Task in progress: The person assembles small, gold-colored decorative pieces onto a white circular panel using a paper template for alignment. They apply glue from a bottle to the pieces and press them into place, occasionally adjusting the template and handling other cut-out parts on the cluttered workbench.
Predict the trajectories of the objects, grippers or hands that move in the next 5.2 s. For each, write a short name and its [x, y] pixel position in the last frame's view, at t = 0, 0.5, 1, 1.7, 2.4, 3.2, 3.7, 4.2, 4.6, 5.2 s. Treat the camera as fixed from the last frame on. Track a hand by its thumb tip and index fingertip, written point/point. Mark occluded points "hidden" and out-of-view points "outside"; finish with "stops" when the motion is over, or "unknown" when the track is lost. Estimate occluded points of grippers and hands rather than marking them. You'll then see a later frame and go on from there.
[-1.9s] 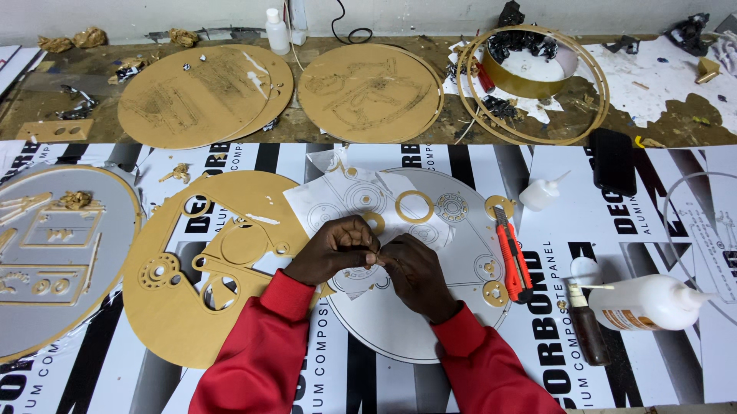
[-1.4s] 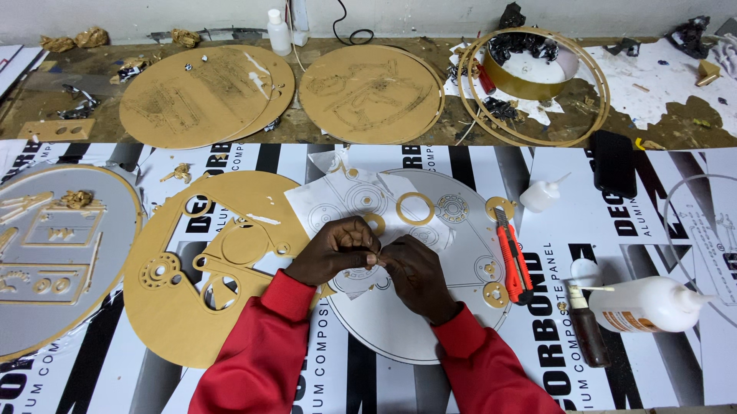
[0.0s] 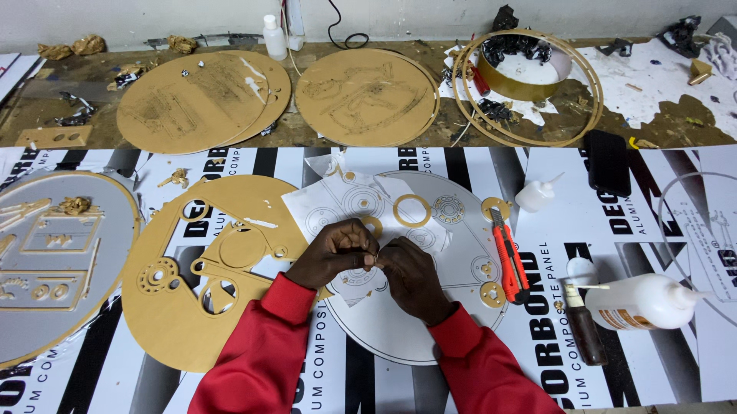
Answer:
right hand: [381, 257]/[378, 267] [381, 256]/[374, 258] [380, 256]/[375, 257] [389, 252]/[383, 258] [382, 252]/[387, 247] [382, 248]/[375, 246] stops

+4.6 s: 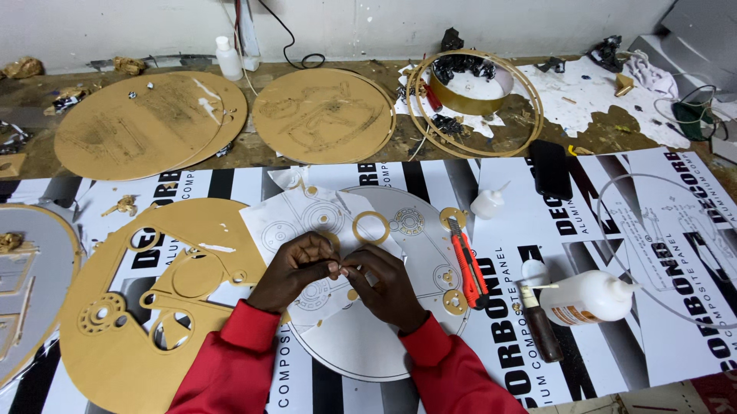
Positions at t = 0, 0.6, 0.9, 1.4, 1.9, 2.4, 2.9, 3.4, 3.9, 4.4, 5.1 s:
tiny gold decorative piece: [341, 268] [339, 269] [343, 268] [412, 209] stops
left hand: [337, 266]/[331, 252] [337, 270]/[333, 255] [339, 264]/[336, 251] [342, 287]/[353, 269] [343, 285]/[353, 269] [341, 286]/[352, 271] [342, 285]/[353, 270] [344, 287]/[353, 271] [342, 286]/[353, 271] [344, 282]/[351, 263] [331, 251]/[333, 239]
right hand: [346, 266]/[340, 267] [347, 264]/[339, 266] [351, 264]/[345, 268] [418, 210]/[412, 211] [418, 210]/[410, 211] [415, 212]/[409, 210] [417, 211]/[410, 212] [420, 212]/[409, 209] [422, 212]/[407, 208] [438, 190]/[429, 190] [429, 196]/[423, 200]

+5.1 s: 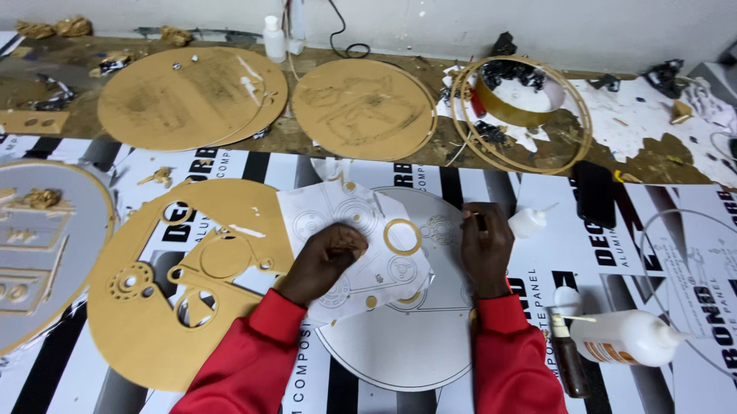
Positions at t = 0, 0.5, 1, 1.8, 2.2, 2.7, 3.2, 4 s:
tiny gold decorative piece: hidden [326, 274] [326, 274] [331, 274] [337, 276] [339, 273] [363, 273] [377, 270]
left hand: [360, 251]/[363, 239] [337, 234]/[338, 226] [320, 290]/[325, 278] [323, 290]/[332, 283] [329, 291]/[337, 283] [335, 286]/[344, 268] [368, 274]/[365, 257] [373, 267]/[366, 255]
right hand: [471, 209]/[464, 212] [379, 262]/[377, 263] [385, 257]/[381, 257] [389, 257]/[384, 257] [391, 257]/[387, 257] [391, 258]/[388, 257] [397, 251]/[390, 251] [381, 266]/[376, 262]

